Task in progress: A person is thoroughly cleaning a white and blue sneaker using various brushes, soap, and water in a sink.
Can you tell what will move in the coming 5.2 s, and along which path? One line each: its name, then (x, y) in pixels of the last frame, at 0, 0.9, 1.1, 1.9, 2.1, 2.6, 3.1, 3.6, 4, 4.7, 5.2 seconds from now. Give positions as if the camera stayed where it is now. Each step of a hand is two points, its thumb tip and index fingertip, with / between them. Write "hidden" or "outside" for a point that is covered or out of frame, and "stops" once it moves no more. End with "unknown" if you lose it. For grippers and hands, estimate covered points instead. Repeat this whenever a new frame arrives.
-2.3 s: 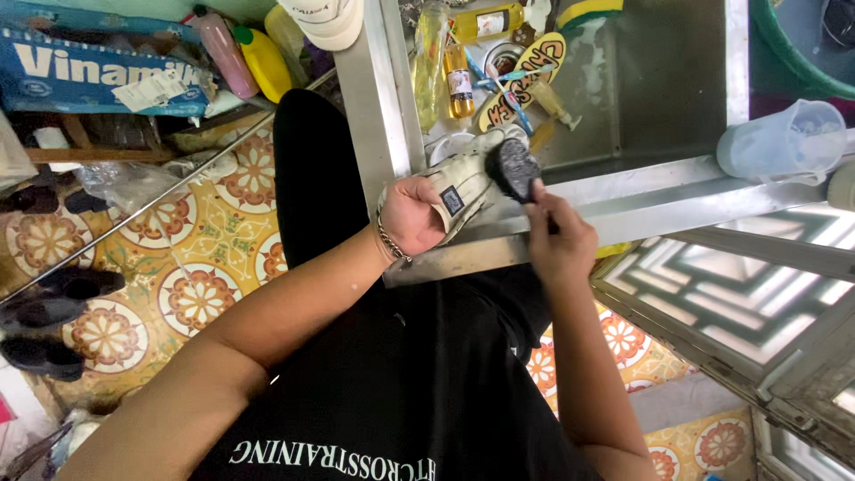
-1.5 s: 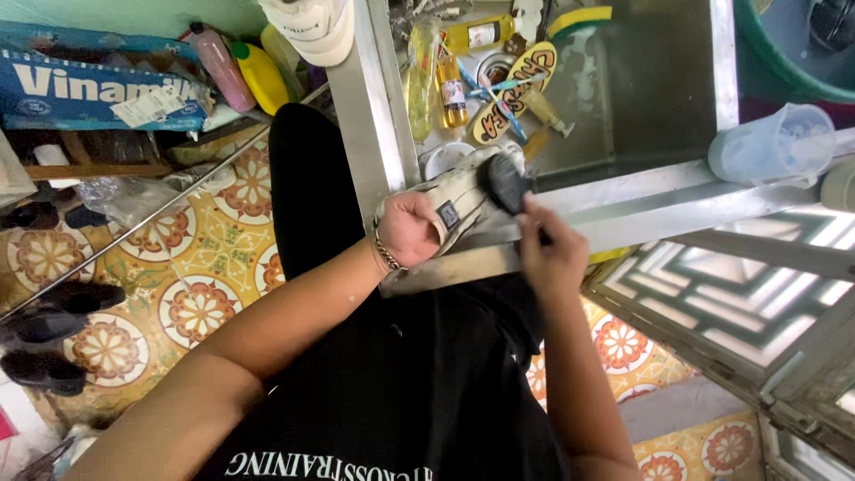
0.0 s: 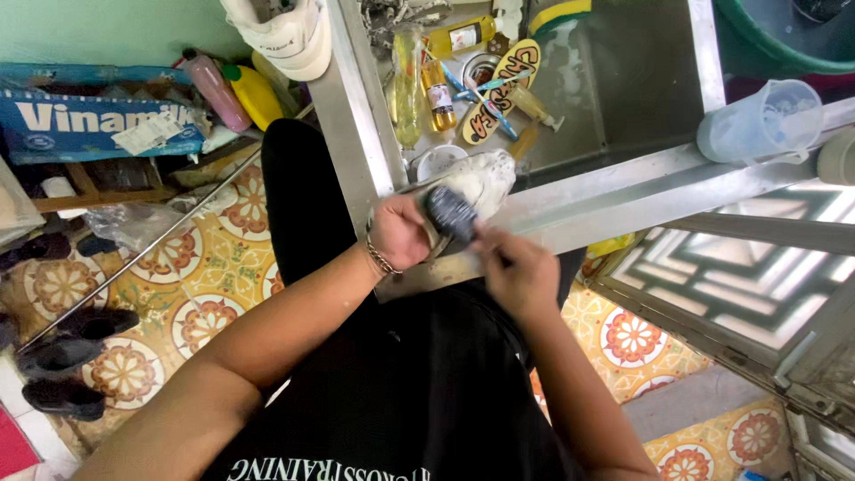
white sneaker with blue stripes: (468, 194) (460, 192) (461, 189) (455, 192) (455, 194) (459, 194) (456, 205) (463, 212) (463, 208) (431, 213) (437, 220)
black oval scrub brush: (456, 218) (454, 231) (466, 215) (496, 207) (490, 212) (464, 215) (508, 171) (528, 187) (527, 175) (524, 181) (528, 205)
left hand: (415, 223)/(444, 196) (409, 216)/(439, 185) (409, 215)/(438, 183) (411, 210)/(442, 175) (413, 211)/(447, 183) (420, 189)/(450, 177) (419, 159)/(471, 168) (423, 167)/(470, 179) (424, 167)/(473, 179) (452, 224)/(464, 241) (462, 272)/(473, 246)
right hand: (487, 234)/(491, 233) (484, 247)/(484, 240) (498, 240)/(503, 242) (509, 239)/(510, 234) (494, 249)/(497, 244) (495, 236)/(499, 234) (528, 205)/(531, 201) (530, 219)/(533, 211) (538, 206)/(542, 198) (542, 212)/(546, 204) (531, 228)/(537, 215)

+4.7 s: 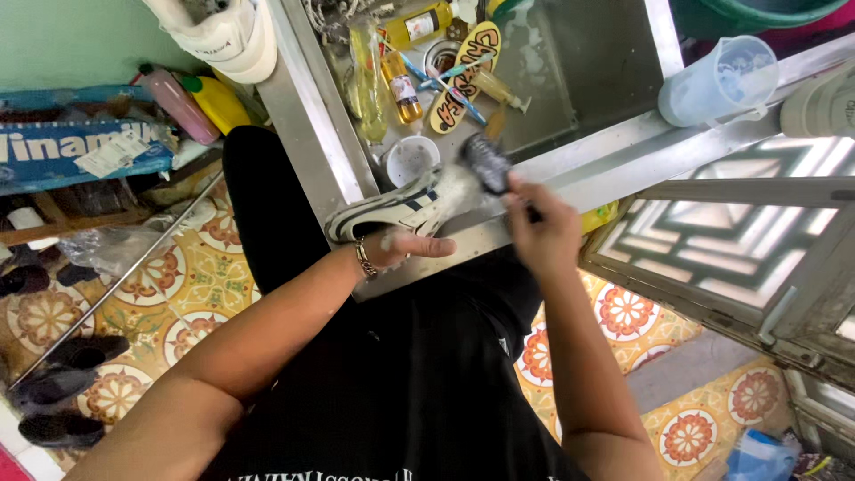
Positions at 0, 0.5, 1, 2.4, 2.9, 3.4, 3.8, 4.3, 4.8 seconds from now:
white sneaker with blue stripes: (407, 210) (412, 215) (416, 218) (428, 211) (436, 201) (424, 206) (424, 205) (430, 204) (419, 200)
black oval scrub brush: (490, 167) (496, 191) (497, 168) (473, 188) (415, 249) (490, 179) (427, 215) (419, 239) (507, 161)
left hand: (430, 218)/(444, 234) (442, 265)/(452, 238) (428, 245)/(439, 255) (450, 262)/(478, 260) (454, 207)/(456, 186) (396, 256)/(471, 269) (438, 260)/(491, 266) (414, 271)/(469, 285) (462, 254)/(473, 240)
right hand: (512, 197)/(515, 188) (501, 214)/(506, 200) (512, 196)/(514, 184) (487, 219)/(487, 211) (444, 254)/(441, 240) (491, 217)/(492, 210) (479, 215)/(478, 204) (455, 238)/(452, 230) (514, 190)/(518, 185)

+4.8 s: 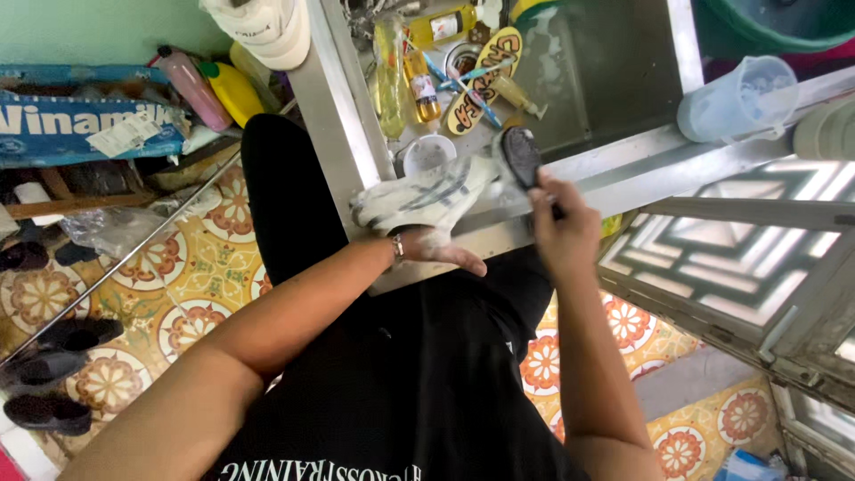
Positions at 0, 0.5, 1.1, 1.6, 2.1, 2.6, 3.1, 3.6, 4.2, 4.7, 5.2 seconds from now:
black oval scrub brush: (522, 163) (457, 191) (452, 196) (480, 167) (440, 202) (439, 210) (493, 176) (427, 235) (419, 247) (481, 171) (423, 230)
left hand: (468, 255)/(478, 241) (346, 157)/(430, 149) (348, 143)/(420, 155) (344, 140)/(399, 147) (345, 142)/(405, 161) (346, 135)/(413, 153) (348, 136)/(419, 154) (346, 136)/(417, 153) (349, 135)/(412, 153) (349, 135)/(408, 151) (349, 135)/(419, 150)
right hand: (527, 193)/(532, 187) (482, 212)/(485, 204) (480, 212)/(484, 207) (496, 196)/(499, 190) (469, 226)/(466, 218) (480, 221)/(483, 213) (493, 219)/(490, 210) (475, 237)/(473, 231) (469, 244)/(466, 239) (488, 209)/(485, 203) (474, 229)/(473, 226)

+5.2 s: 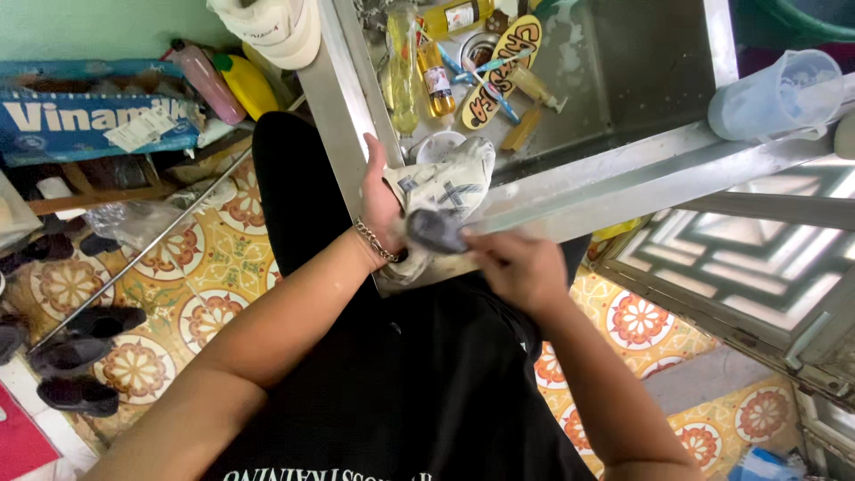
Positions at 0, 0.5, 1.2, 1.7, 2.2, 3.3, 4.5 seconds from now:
white sneaker with blue stripes: (438, 198) (441, 201) (436, 196) (422, 194) (434, 183) (445, 173) (470, 183)
black oval scrub brush: (440, 232) (507, 162) (514, 165) (475, 184) (432, 247) (465, 221) (464, 220)
left hand: (365, 136)/(436, 150) (366, 134)/(435, 154) (376, 145)/(429, 160) (414, 281)/(414, 227) (432, 264)/(432, 205) (462, 239)/(455, 179) (455, 224)/(451, 166)
right hand: (492, 233)/(491, 229) (516, 203)/(516, 199) (521, 199)/(523, 187) (490, 213)/(491, 196) (474, 251)/(476, 251) (498, 241)/(501, 231) (502, 236)/(508, 224)

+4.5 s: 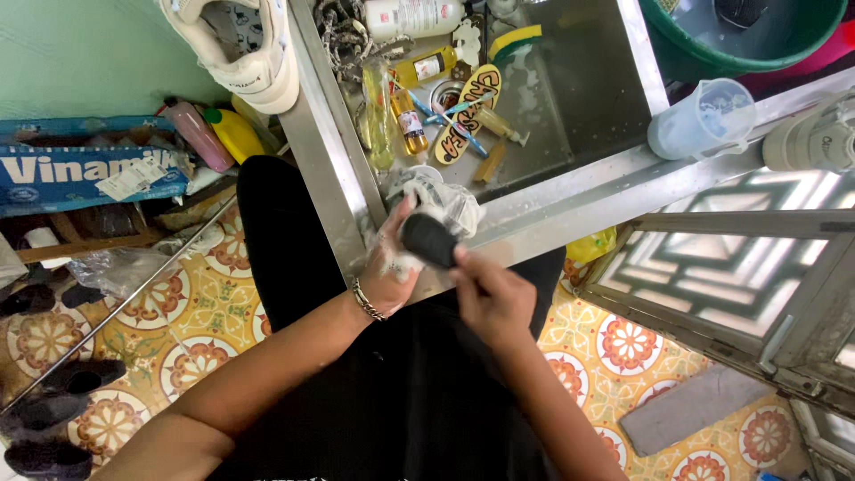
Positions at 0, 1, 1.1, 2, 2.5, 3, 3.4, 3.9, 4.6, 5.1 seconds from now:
white sneaker with blue stripes: (438, 210) (432, 192) (427, 190) (437, 200) (407, 196) (362, 183) (391, 172) (426, 231) (418, 255) (431, 250)
black oval scrub brush: (433, 242) (450, 233) (472, 238) (484, 202) (534, 169) (419, 203) (463, 175) (521, 199) (494, 210) (470, 225)
left hand: (426, 247)/(421, 196) (411, 262)/(423, 186) (411, 216)/(432, 187) (401, 225)/(410, 188) (392, 212)/(385, 190) (379, 233)/(357, 192) (381, 207)/(353, 157) (456, 191)/(444, 195) (434, 224)/(441, 201) (422, 244)/(445, 201)
right hand: (469, 254)/(473, 243) (476, 255)/(481, 242) (481, 255)/(488, 241) (490, 238)/(496, 225) (534, 203)/(543, 189) (435, 177)/(436, 174) (507, 176)/(502, 163) (530, 236)/(539, 206) (502, 239)/(506, 229) (494, 244)/(499, 234)

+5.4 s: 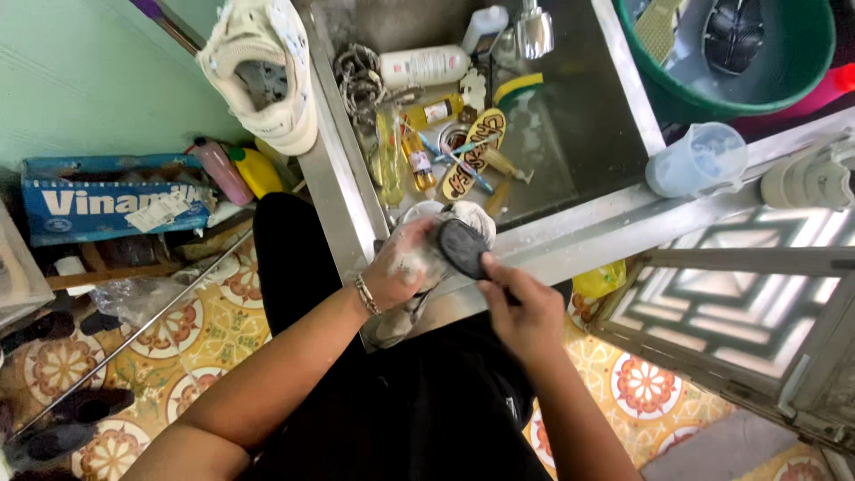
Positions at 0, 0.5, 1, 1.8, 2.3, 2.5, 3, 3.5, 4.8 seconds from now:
black oval scrub brush: (465, 250) (483, 234) (513, 224) (455, 258) (506, 229) (486, 245) (466, 252) (484, 232) (445, 263)
left hand: (428, 275)/(446, 233) (423, 272)/(446, 229) (408, 287)/(450, 224) (415, 281)/(444, 226) (428, 278)/(446, 236) (413, 292)/(441, 231) (401, 298)/(441, 231) (429, 275)/(447, 221) (426, 224)/(429, 222)
right hand: (492, 270)/(495, 256) (508, 263)/(508, 252) (513, 261)/(513, 254) (483, 276)/(485, 261) (507, 262)/(513, 250) (494, 273)/(500, 259) (504, 267)/(509, 255) (501, 264)/(504, 252) (476, 276)/(479, 265)

